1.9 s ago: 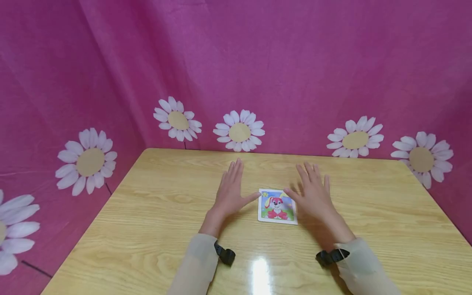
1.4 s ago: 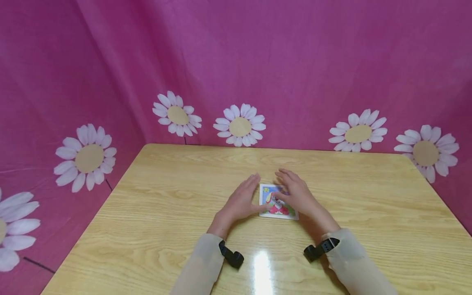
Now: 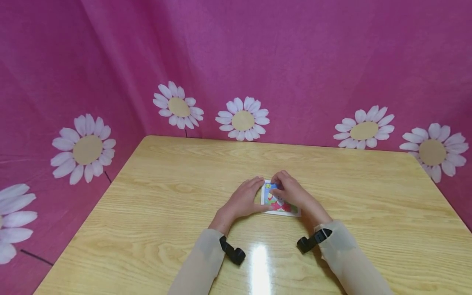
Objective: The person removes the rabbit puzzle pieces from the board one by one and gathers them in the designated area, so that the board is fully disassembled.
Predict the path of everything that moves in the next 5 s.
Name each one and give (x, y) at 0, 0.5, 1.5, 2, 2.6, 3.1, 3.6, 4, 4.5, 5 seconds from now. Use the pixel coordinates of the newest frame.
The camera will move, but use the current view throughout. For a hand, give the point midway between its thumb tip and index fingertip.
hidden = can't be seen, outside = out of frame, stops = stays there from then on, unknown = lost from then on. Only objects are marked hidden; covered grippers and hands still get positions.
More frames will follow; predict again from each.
blue puzzle piece with yellow sun: (269, 186) (269, 186) (276, 185) (290, 186) (305, 187) (314, 188) (315, 188) (313, 189) (312, 190) hidden
right hand: (273, 184) (273, 184) (280, 181) (294, 182) (309, 183) (318, 184) (318, 185) (315, 185) (314, 184) (295, 184)

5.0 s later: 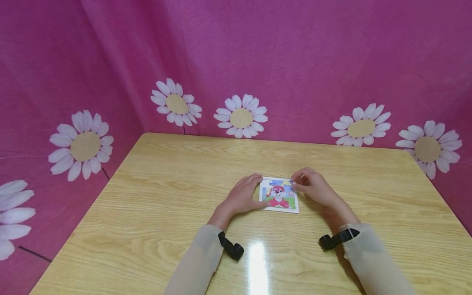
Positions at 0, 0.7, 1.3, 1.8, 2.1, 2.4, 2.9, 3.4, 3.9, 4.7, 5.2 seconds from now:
blue puzzle piece with red rabbit forehead: (277, 184) (277, 184) (277, 183) (277, 183) (277, 183) (276, 183) (276, 183) (277, 183) (281, 184) (305, 184) (317, 186)
right hand: (293, 181) (282, 183) (282, 182) (282, 181) (283, 181) (283, 180) (283, 180) (283, 181) (287, 180) (311, 180) (323, 182)

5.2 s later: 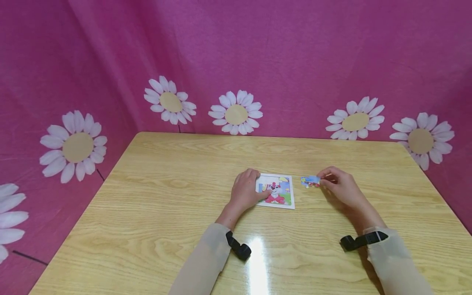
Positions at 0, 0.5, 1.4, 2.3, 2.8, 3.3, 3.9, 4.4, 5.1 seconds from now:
blue puzzle piece with red rabbit forehead: (313, 181) (323, 182) stops
blue puzzle piece with yellow rabbit ear: (285, 182) (285, 182) (285, 182) (285, 182) (285, 182) (284, 182) (283, 181) (286, 180) (311, 180)
right hand: (318, 177) (328, 179) (328, 178) (309, 179) (287, 180) (287, 181) (287, 178) (291, 176) (314, 175)

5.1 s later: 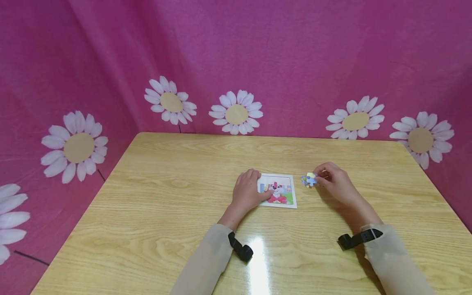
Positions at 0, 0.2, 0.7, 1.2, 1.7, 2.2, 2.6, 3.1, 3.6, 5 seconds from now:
blue puzzle piece with yellow rabbit ear: (311, 179) (319, 180) (334, 181) (344, 181) stops
right hand: (314, 175) (322, 175) (337, 176) (346, 176) (346, 178) (342, 178) (337, 176) (295, 180) (278, 182) (272, 182)

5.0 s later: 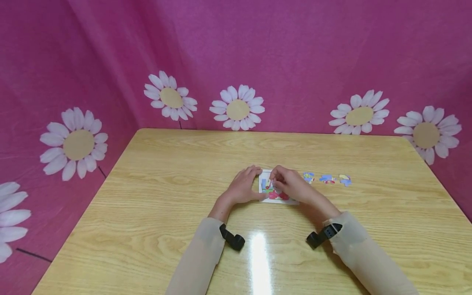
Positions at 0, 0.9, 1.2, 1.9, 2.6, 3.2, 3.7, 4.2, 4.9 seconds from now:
puzzle piece with drooping rabbit ear: (267, 184) (289, 185) (296, 186) (311, 189) stops
right hand: (273, 179) (294, 181) (302, 182) (316, 185) (316, 186) (314, 184) (294, 183) (279, 183) (279, 182)

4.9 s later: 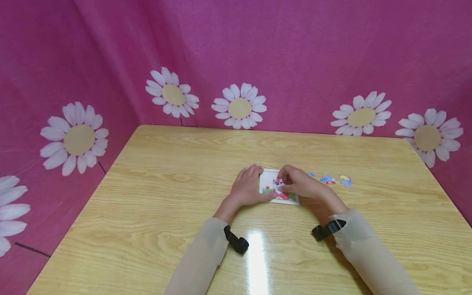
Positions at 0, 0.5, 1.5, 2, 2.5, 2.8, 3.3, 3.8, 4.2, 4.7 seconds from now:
puzzle piece with white rabbit face: (279, 184) (279, 183) (295, 184) (311, 188) (325, 192) (330, 192) (333, 193) (333, 193) (331, 193) hidden
right hand: (280, 182) (281, 179) (299, 179) (314, 182) (327, 183) (332, 185) (334, 185) (333, 186) (331, 184) (310, 182)

